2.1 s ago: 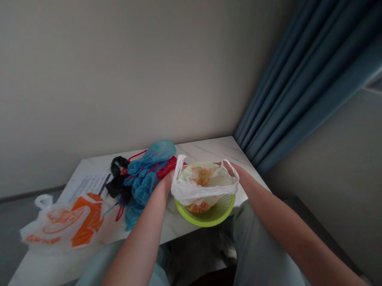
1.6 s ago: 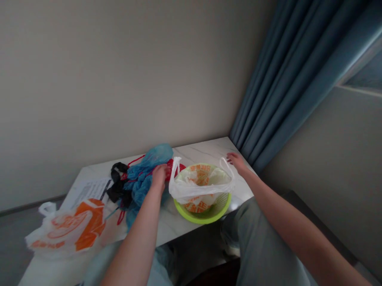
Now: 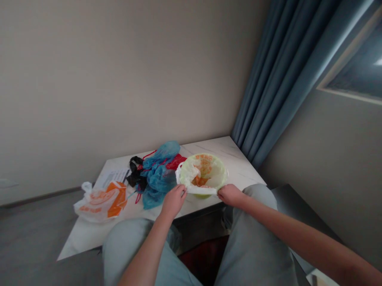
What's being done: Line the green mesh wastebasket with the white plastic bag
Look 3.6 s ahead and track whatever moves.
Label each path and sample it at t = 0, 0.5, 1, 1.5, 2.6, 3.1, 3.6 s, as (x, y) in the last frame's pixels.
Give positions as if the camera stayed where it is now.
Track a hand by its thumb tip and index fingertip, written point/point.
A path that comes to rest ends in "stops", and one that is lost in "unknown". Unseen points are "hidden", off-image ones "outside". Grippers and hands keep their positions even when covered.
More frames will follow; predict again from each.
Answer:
left hand: (185, 193)/(186, 194) (187, 193)/(188, 195) (185, 190)/(185, 190) (185, 186)/(186, 184) unknown
right hand: (219, 195)/(222, 198) (221, 196)/(220, 199) (219, 196)/(220, 198) (220, 196)/(219, 197) (226, 170)/(230, 169) (223, 170)/(222, 178) (230, 169)/(226, 173)

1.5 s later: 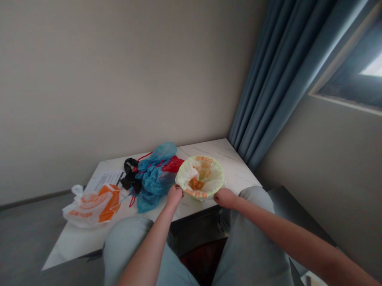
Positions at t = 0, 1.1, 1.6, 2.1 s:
right hand: (216, 198)/(216, 200) (222, 172)/(227, 171) (220, 172)/(219, 180) (227, 171)/(223, 175)

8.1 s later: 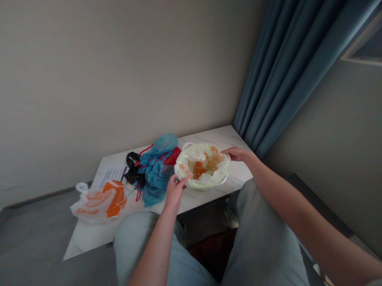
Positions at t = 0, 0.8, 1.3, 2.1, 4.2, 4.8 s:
white plastic bag with orange print: (202, 165) (204, 168) (206, 166) (203, 167) (204, 171) (203, 173)
left hand: (188, 176)/(182, 174) (182, 175)/(178, 171) (192, 179)/(191, 178) (190, 177)/(189, 177) (187, 179)/(184, 184) (183, 176)/(182, 178)

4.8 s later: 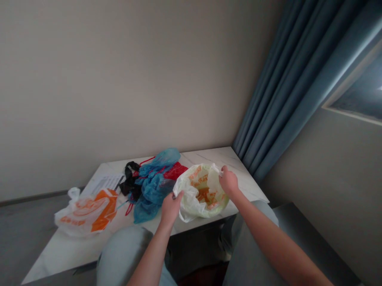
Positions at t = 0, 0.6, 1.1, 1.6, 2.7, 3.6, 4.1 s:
left hand: (182, 192)/(181, 195) (181, 190)/(175, 187) (188, 196)/(186, 199) (186, 195)/(185, 199) (191, 201)/(192, 204) (168, 190)/(171, 190) (171, 188)/(174, 190)
right hand: (222, 176)/(222, 171) (233, 165)/(229, 172) (222, 170)/(222, 173) (221, 169)/(225, 175) (228, 198)/(231, 185) (232, 184)/(233, 188) (239, 178)/(233, 184)

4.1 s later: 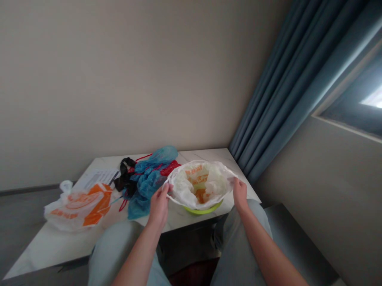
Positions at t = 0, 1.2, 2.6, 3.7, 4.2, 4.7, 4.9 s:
white plastic bag with orange print: (200, 185) (208, 192) (195, 191) (197, 184) (198, 185) (197, 186) (195, 184)
left hand: (169, 184)/(171, 187) (174, 188)/(177, 186) (160, 188)/(167, 188) (201, 197)/(203, 196) (198, 195)/(199, 195) (199, 197)/(199, 194) (195, 193)/(195, 190)
right hand: (234, 177)/(228, 183) (247, 172)/(241, 170) (224, 182)/(220, 182) (200, 193)/(200, 198) (204, 188)/(203, 198) (201, 193)/(200, 189) (202, 199)/(201, 200)

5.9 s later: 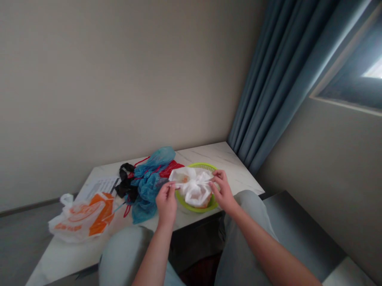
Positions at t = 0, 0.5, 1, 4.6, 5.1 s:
white plastic bag with orange print: (195, 187) (196, 186) (198, 186) (138, 282) (187, 201)
left hand: (175, 185)/(176, 184) (170, 184)/(168, 182) (182, 186)/(177, 180) unknown
right hand: (210, 184)/(209, 186) (215, 179)/(216, 184) (210, 184)/(214, 185) (206, 262)/(202, 226) (235, 182)/(243, 174)

